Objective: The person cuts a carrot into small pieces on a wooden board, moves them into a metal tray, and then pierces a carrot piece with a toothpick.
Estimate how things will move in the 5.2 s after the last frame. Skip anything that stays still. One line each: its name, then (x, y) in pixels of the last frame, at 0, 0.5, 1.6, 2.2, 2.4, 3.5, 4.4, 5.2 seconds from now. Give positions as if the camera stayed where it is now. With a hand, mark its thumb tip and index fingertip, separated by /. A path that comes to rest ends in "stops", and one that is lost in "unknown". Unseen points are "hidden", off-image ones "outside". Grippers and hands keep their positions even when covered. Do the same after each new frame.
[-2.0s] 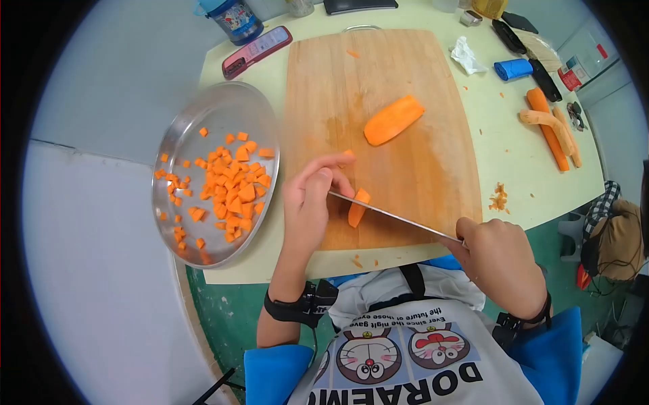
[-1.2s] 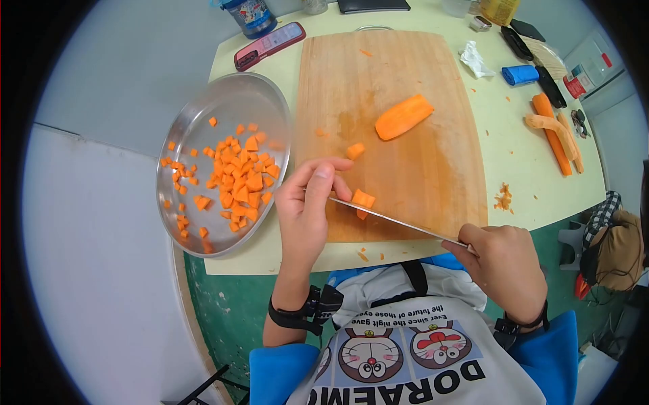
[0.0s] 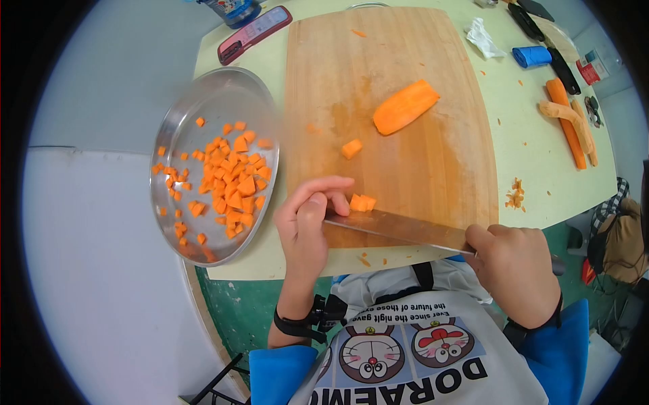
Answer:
steel cleaver: (404, 230) (411, 211) (442, 206) (496, 189) (491, 196) (470, 210) (468, 223) (535, 173)
long carrot piece: (406, 107) (406, 107) (406, 107) (406, 107) (406, 107) (406, 107) (406, 107) (402, 126)
short carrot piece: (362, 204) (362, 204) hidden (371, 186) (382, 181) hidden hidden hidden
carrot cube: hidden (362, 181) (403, 174) (469, 155) (464, 163) (437, 179) hidden hidden
left hand: (318, 194)/(341, 182) (297, 255)/(296, 226) (368, 208)/(361, 194) (377, 197)/(366, 145) (382, 188)/(378, 149) (232, 175)/(218, 164) (275, 155)/(263, 142) (411, 123)/(404, 122)
right hand: (474, 254)/(482, 252) (480, 248)/(499, 248) (513, 238)/(524, 231) (539, 234)/(551, 222) (538, 237)/(546, 222) (517, 244)/(534, 235) (513, 250)/(528, 233) (561, 235)/(570, 219)

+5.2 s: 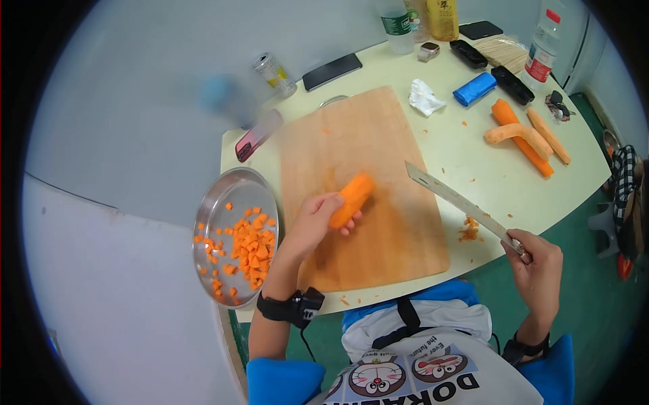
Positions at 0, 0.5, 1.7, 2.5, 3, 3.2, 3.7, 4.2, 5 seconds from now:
steel cleaver: (464, 205) (429, 213) (340, 240) (340, 238) (333, 239) (335, 235) (338, 235) (332, 229) (411, 191)
long carrot piece: (351, 199) (336, 233) (326, 237) (331, 234) (331, 233) (335, 234) (338, 233) (338, 233) (331, 220)
carrot strip: hidden hidden hidden hidden hidden hidden (342, 248) (342, 248) (339, 228)
left hand: (346, 198)/(351, 197) (330, 248)/(334, 233) (286, 239)/(298, 236) (290, 240)/(303, 238) (286, 239)/(303, 233) (287, 238)/(305, 232) (289, 235)/(306, 226) (216, 279)/(216, 248) (343, 236)/(322, 222)
right hand: (511, 251)/(515, 233) (480, 248)/(481, 232) (396, 231)/(397, 218) (406, 231)/(391, 218) (403, 230)/(396, 219) (397, 225)/(392, 213) (383, 229)/(398, 221) (375, 229)/(396, 218) (452, 217)/(465, 216)

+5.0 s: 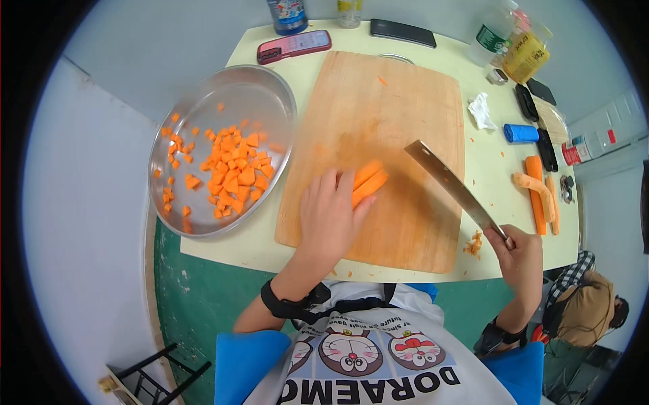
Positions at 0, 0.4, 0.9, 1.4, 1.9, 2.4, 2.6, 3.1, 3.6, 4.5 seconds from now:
steel cleaver: (458, 189) (450, 198) (450, 205) (454, 225) (430, 250) (431, 252) (436, 251) (433, 243) (438, 245) (429, 258)
long carrot piece: (363, 175) (363, 175) (359, 175) (361, 193) stops
carrot strip: (368, 188) (370, 187) (367, 196) (391, 238) stops
left hand: (369, 199)/(352, 173) (357, 185)/(350, 175) (350, 186)/(340, 177) (391, 254)/(384, 225) (385, 254)/(383, 232) (382, 254)/(382, 236) (384, 255)/(385, 233) (382, 253)/(385, 231) (383, 254)/(380, 235) (383, 257)/(380, 242)
right hand: (488, 233)/(493, 236) (479, 241)/(485, 242) (476, 250)/(482, 252) (480, 270)/(487, 266) (470, 289)/(477, 277) (474, 289)/(480, 279) (477, 284)/(484, 278) (479, 275)/(486, 271) (480, 278)/(486, 273) (478, 292)/(482, 280)

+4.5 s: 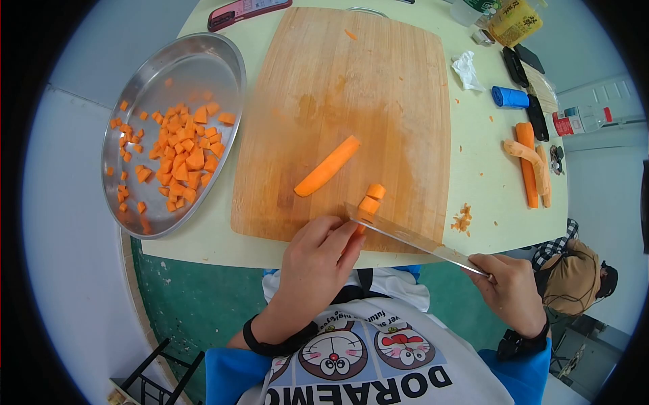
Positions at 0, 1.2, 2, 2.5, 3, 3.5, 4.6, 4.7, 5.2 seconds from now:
steel cleaver: (414, 239) (412, 242) (417, 240) (397, 247) (396, 246) (399, 238) (390, 253) (390, 253) (388, 246)
carrot strip: (365, 215) (364, 215) (360, 221) (359, 218) (359, 217) (357, 221) stops
left hand: (359, 242)/(354, 225) (359, 243)/(355, 224) (351, 252)/(347, 237) (351, 254)/(350, 236) (349, 254)/(348, 238) (350, 248)/(349, 234) (347, 256)/(343, 246) stops
right hand: (471, 278)/(476, 265) (465, 285)/(470, 274) (463, 285)/(469, 272) (454, 290)/(460, 282) (457, 283)/(465, 276) (458, 281)/(463, 270) (450, 292)/(456, 285) (448, 294)/(455, 286) (449, 284)/(459, 279)

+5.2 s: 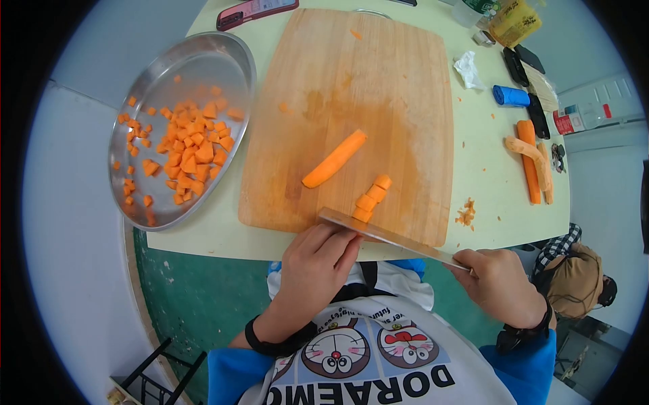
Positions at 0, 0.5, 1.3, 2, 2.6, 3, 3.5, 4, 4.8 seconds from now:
steel cleaver: (393, 238) (392, 238) (395, 243) (382, 240) (444, 188) (466, 186) (471, 199) (474, 173) (461, 162)
left hand: (355, 245)/(351, 235) (350, 247)/(344, 235) (349, 243)/(338, 234) (346, 243)/(341, 230) (360, 228)/(350, 213) (391, 197)/(396, 162) (399, 199)/(400, 192) (384, 216)/(397, 205) (365, 208)/(348, 210)
right hand: (454, 275)/(464, 271) (448, 277)/(457, 274) (451, 282)/(458, 276) (445, 283)/(452, 277) (479, 254)/(481, 250) (487, 258)/(485, 256) (490, 262)/(487, 261) (489, 246)/(491, 255) (479, 227)/(477, 241)

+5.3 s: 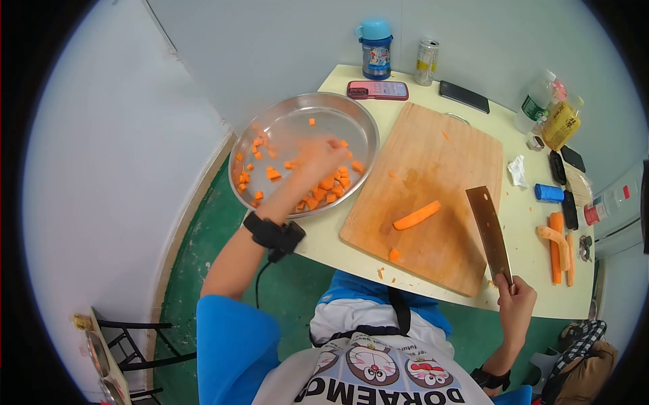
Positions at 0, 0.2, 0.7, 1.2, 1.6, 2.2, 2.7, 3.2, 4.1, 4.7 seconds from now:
steel cleaver: (489, 231) (487, 231) (486, 230) (470, 252) (461, 256) (460, 256) (458, 249) (458, 247) (449, 252) (447, 252)
long carrot piece: (417, 216) (417, 216) (418, 215) (431, 244) stops
left hand: (344, 149)/(339, 150) (311, 153)/(302, 151) (411, 226)/(405, 210) (423, 256)/(425, 244) stops
right hand: (502, 276)/(507, 296) (498, 275)/(504, 292) (497, 275)/(499, 286) (489, 291)/(495, 292) (489, 294)/(495, 288) (491, 292)/(497, 289) (488, 283)/(497, 290) (485, 280)/(496, 292) (483, 288)/(490, 290) (479, 289)/(487, 291)

